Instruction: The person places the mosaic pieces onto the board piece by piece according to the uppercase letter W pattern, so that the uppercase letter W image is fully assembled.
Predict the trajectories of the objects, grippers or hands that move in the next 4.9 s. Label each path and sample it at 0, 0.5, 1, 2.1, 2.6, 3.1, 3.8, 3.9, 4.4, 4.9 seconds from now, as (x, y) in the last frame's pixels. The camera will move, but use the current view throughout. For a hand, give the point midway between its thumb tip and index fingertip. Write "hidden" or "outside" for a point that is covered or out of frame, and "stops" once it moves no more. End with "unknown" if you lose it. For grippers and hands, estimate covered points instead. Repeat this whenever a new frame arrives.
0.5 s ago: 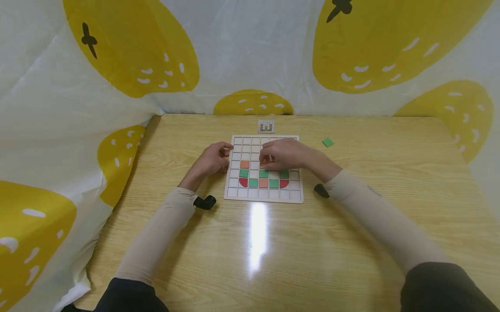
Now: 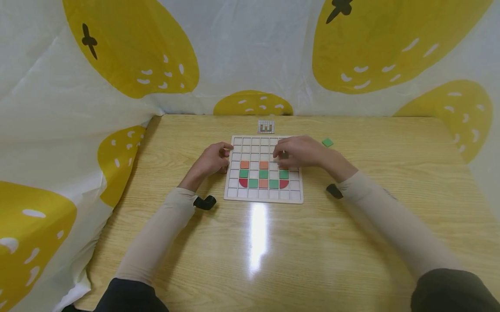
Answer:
right hand: (282, 162) (296, 156) (311, 150) (330, 144) (334, 143) (332, 144) (331, 146) (331, 147) (329, 145) (327, 143)

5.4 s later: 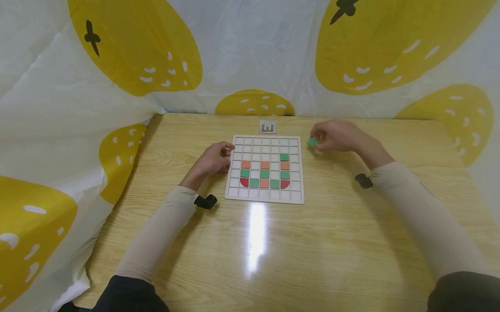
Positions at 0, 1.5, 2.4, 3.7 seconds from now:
green square mosaic tile: (312, 142) (279, 147) (257, 150) (246, 155)
right hand: (320, 143) (285, 148) (262, 151) (252, 155)

